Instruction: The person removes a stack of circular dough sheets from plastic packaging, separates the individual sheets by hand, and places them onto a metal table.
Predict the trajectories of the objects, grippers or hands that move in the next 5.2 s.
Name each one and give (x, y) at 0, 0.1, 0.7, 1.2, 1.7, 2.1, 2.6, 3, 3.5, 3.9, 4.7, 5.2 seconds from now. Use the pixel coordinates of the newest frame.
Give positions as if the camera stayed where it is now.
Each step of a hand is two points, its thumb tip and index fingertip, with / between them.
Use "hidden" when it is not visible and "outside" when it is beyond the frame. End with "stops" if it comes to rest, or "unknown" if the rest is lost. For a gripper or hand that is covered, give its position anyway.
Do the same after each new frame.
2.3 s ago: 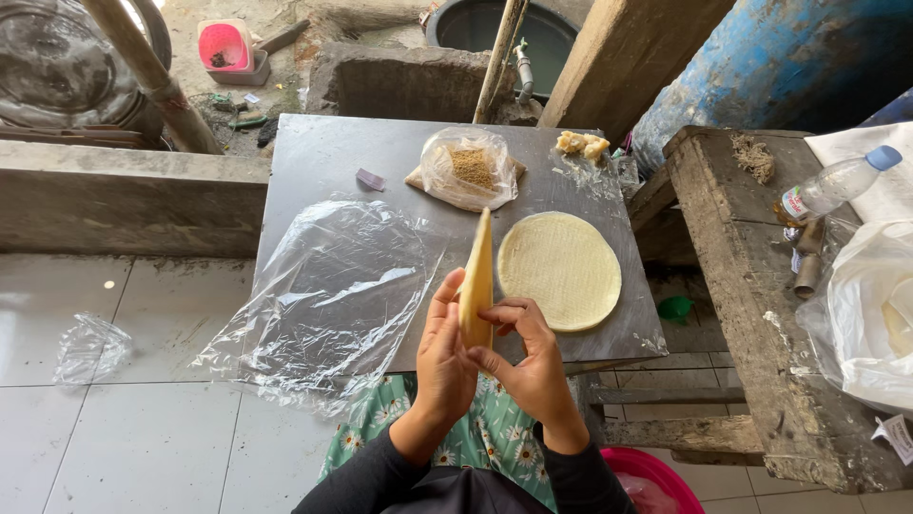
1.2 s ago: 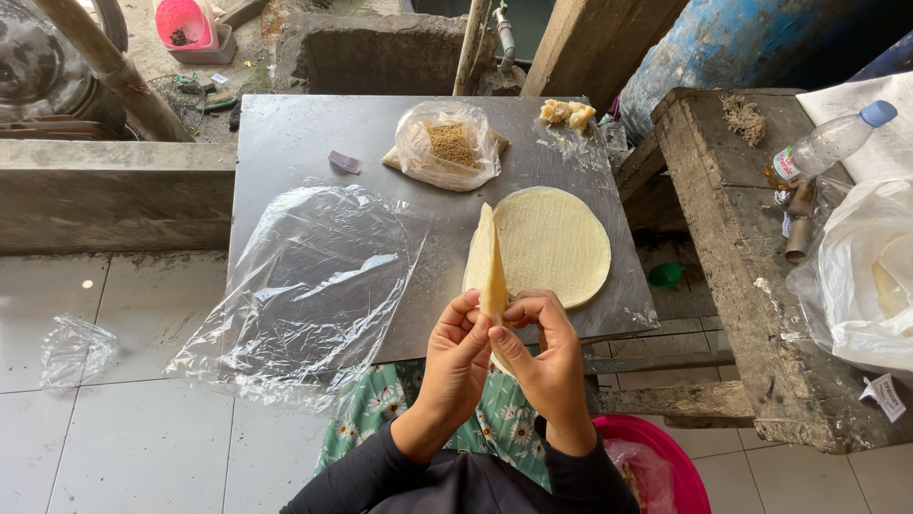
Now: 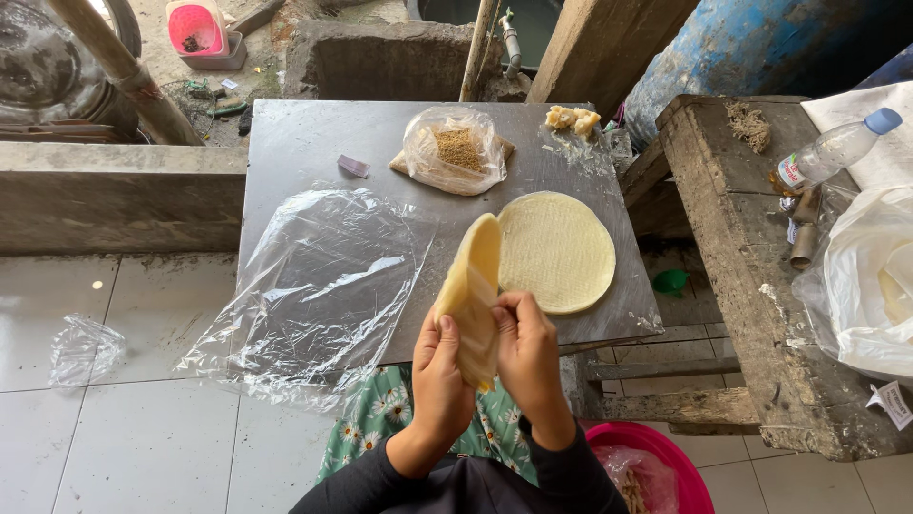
stack of round yellow dough sheets: (468, 297) (466, 300) (483, 310) (462, 326) (303, 321) (312, 328) (330, 319) (369, 317) (448, 286) (458, 286) (445, 338) (279, 324)
thin round dough sheet: hidden hidden hidden (528, 307) (628, 280) (557, 246) stops
thin round dough sheet: hidden hidden hidden hidden hidden hidden hidden hidden hidden hidden (544, 317) (705, 257)
left hand: (444, 318)/(459, 293) (437, 320)/(453, 293) (494, 335)/(478, 289) (404, 327)/(430, 308) (215, 359)/(254, 315) (221, 365)/(251, 325) (256, 349)/(287, 319) (306, 333)/(336, 309) (411, 294)/(436, 274) (442, 314)/(451, 279) (385, 340)/(402, 320) (230, 360)/(241, 323)
right hand: (498, 304)/(500, 303) (514, 292)/(515, 293) (507, 288)/(497, 294) (565, 271)/(554, 285) (683, 216)/(671, 227) (523, 236)/(528, 237) (507, 267)/(512, 262) (504, 270)/(509, 263) (465, 349)/(471, 313) (476, 320)/(474, 320) (595, 273)/(581, 283) (751, 206)/(735, 203)

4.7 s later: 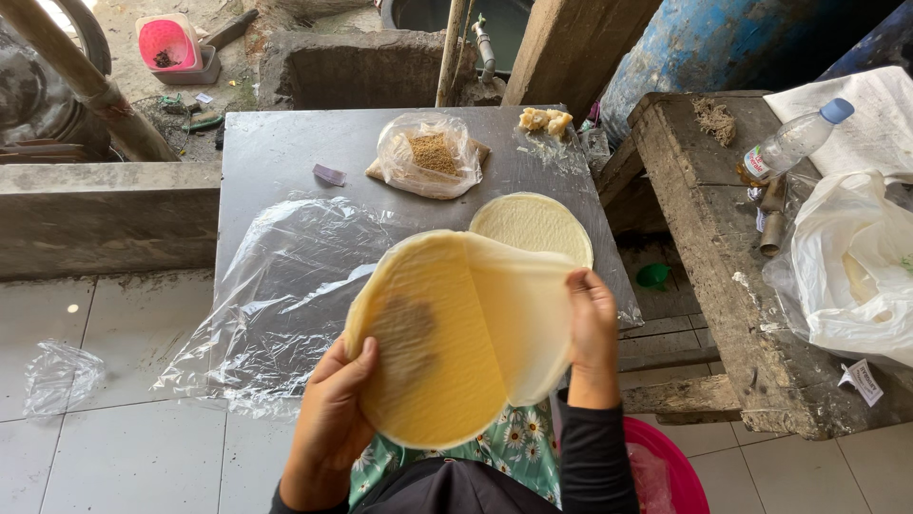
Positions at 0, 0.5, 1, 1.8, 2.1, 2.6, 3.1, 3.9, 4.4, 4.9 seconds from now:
stack of round yellow dough sheets: (428, 340) (259, 334) (273, 342) (307, 326) (310, 331) (325, 336) (341, 335) (442, 275) (472, 289) (455, 285)
thin round dough sheet: (525, 314) (679, 248) (534, 238) (670, 257) (618, 187) (530, 246) stops
left hand: (366, 344)/(384, 324) (209, 372)/(220, 335) (221, 375)/(232, 350) (250, 352)/(264, 329) (253, 359)/(268, 334) (273, 361)/(284, 334) (291, 357)/(301, 329) (377, 305)/(436, 257) (444, 312)/(445, 290) (453, 320)/(453, 295)
right hand: (574, 269)/(561, 279) (721, 196)/(706, 194) (490, 259)/(496, 253) (729, 204)/(707, 201) (607, 180)/(594, 182) (485, 257)/(483, 248) (479, 273)/(479, 262) (442, 350)/(448, 322) (455, 334)/(466, 298) (469, 349)/(474, 316)

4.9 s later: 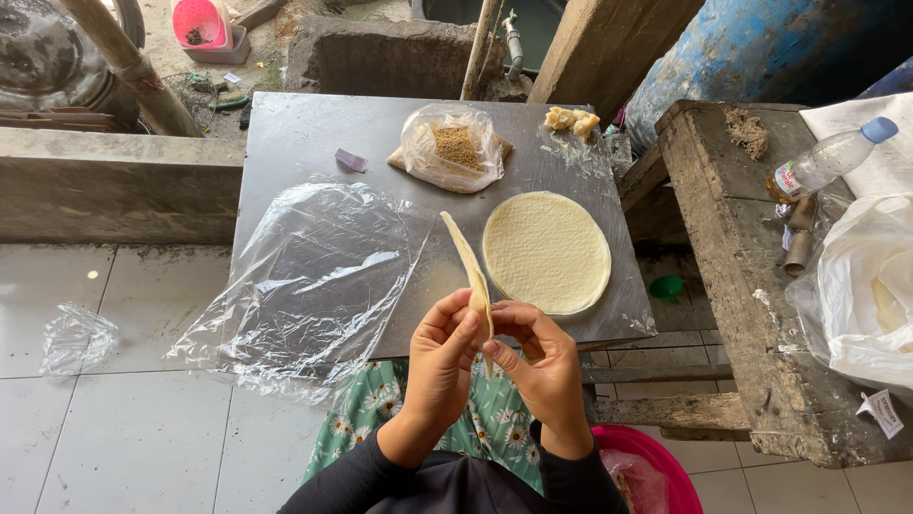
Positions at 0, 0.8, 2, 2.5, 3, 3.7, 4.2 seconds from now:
stack of round yellow dough sheets: (474, 283) (469, 287) (472, 339) (345, 312) (322, 321) (373, 324) (386, 324)
thin round dough sheet: hidden hidden (527, 323) (662, 290) (547, 244) (545, 249) (547, 252)
left hand: (469, 317)/(471, 293) (482, 325)/(468, 285) (433, 329)/(465, 311) (270, 324)/(309, 284) (263, 343)/(300, 310) (322, 334)/(356, 312) (339, 331)/(371, 313)
right hand: (484, 347)/(491, 315) (500, 329)/(496, 318) (561, 300)/(544, 305) (744, 222)/(726, 222) (503, 248)/(512, 245) (504, 276)/(508, 269) (496, 278)/(503, 268)

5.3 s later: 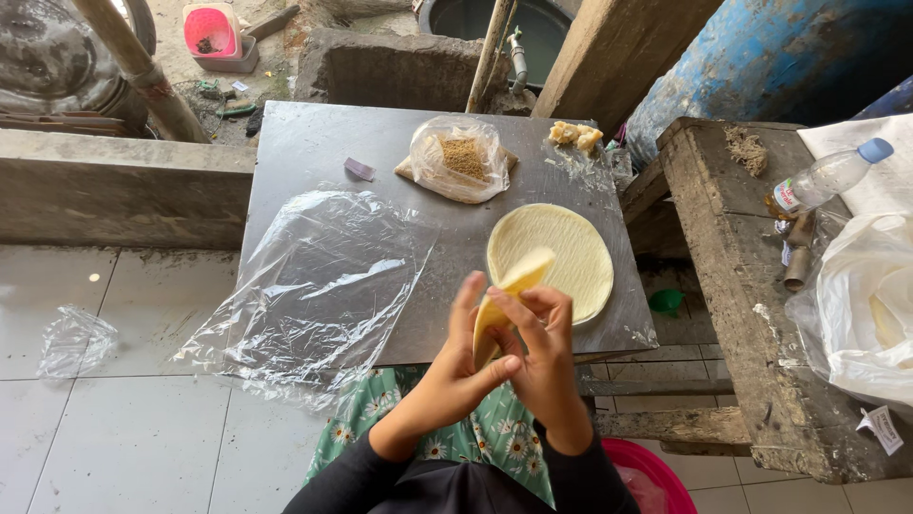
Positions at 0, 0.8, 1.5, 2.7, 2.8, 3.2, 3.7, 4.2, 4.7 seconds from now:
stack of round yellow dough sheets: (505, 297) (466, 315) (442, 326) (278, 298) (272, 296) (287, 295) (301, 289) (315, 290) (401, 293)
thin round dough sheet: hidden hidden (491, 322) (604, 206) (594, 202) (536, 241) (541, 261) (540, 262) (558, 261)
left hand: (512, 361)/(475, 278) (499, 361)/(455, 301) (412, 321)/(411, 281) (228, 306)/(237, 280) (225, 310)/(233, 281) (227, 310)/(226, 270) (243, 304)/(238, 266) (261, 302)/(254, 263) (379, 302)/(372, 262)
right hand: (490, 329)/(501, 296) (508, 344)/(492, 328) (523, 317)/(506, 309) (635, 150)/(620, 150) (605, 156)/(591, 153) (590, 186)/(579, 185) (582, 226)/(588, 225) (579, 230)/(588, 231) (475, 311)/(473, 287)

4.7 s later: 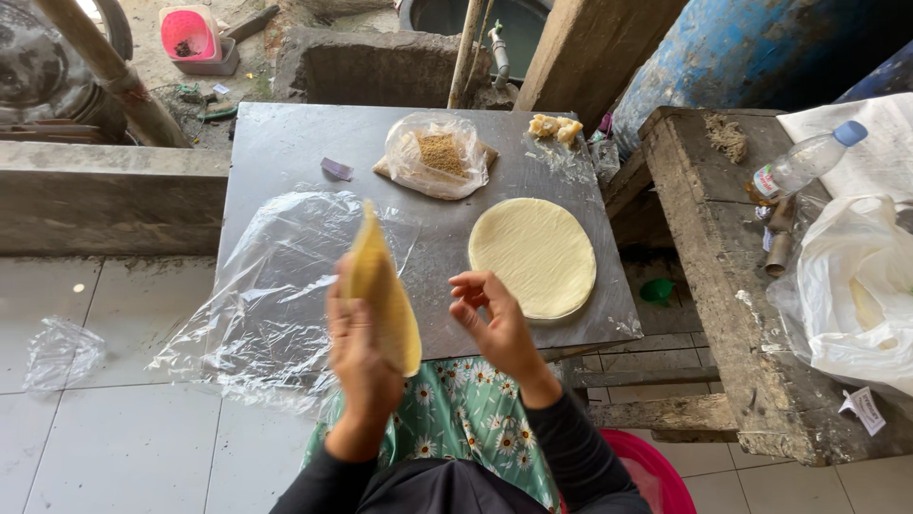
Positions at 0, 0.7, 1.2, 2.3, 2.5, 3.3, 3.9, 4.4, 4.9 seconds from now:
stack of round yellow dough sheets: (379, 293) (464, 278) (473, 307) (472, 309) (474, 306) (467, 326) (466, 346) (420, 370) (270, 422)
thin round dough sheet: hidden hidden hidden hidden hidden hidden hidden (541, 368) (631, 180)
left hand: (357, 303)/(349, 263) (482, 348)/(455, 292) (452, 373)/(403, 325) (491, 349)/(458, 287) (484, 343)/(457, 289) (446, 325)/(432, 287) (482, 350)/(454, 297) (350, 321)/(355, 278) (199, 376)/(215, 337)
right hand: (456, 307)/(454, 284) (493, 327)/(485, 299) (516, 313)/(529, 284) (504, 331)/(493, 330) (502, 335)/(492, 332) (509, 334)/(496, 330) (549, 339)/(502, 313) (595, 335)/(585, 339) (580, 196)/(582, 191)

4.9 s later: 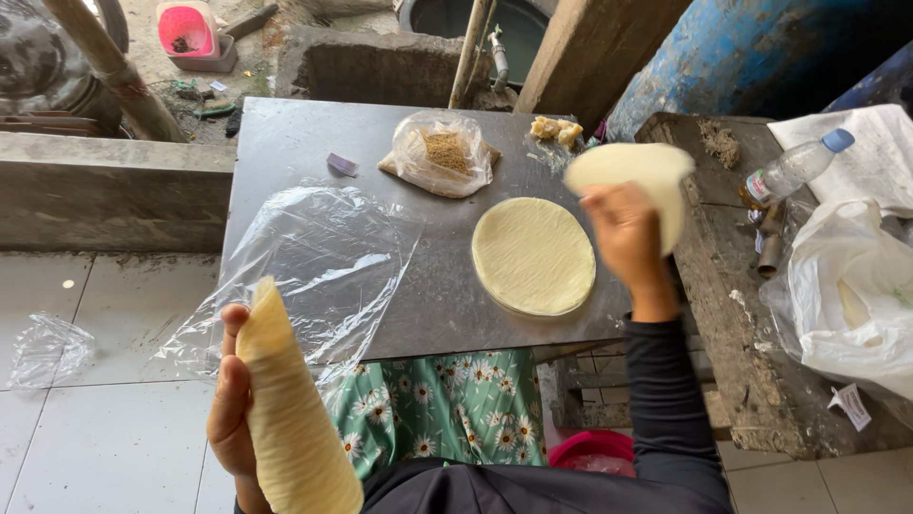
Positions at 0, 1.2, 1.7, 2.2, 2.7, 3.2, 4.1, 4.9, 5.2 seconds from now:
stack of round yellow dough sheets: (292, 407) (377, 363) (401, 343) (471, 312) (458, 316) (470, 337) (347, 339) (328, 341) (359, 339)
thin round dough sheet: (635, 186) (539, 254) (541, 256) (541, 256) (541, 256) (541, 256) (541, 256) hidden hidden
thin round dough sheet: hidden hidden hidden hidden hidden (501, 336) (637, 337) (538, 255) (538, 255)
left hand: (226, 360)/(242, 323) (343, 319)/(343, 280) (381, 304)/(374, 264) (479, 312)/(460, 270) (476, 321)/(464, 285) (450, 321)/(452, 300) (306, 315)/(316, 287) (311, 317)/(316, 285) (335, 316)/(339, 285)
right hand: (586, 201)/(588, 196) (507, 294)/(508, 282) (503, 298)/(507, 287) (491, 323)/(489, 310) (507, 320)/(498, 316) (526, 312)/(496, 305) (697, 303)/(674, 289) (501, 282)/(498, 262) (495, 289)/(493, 265)

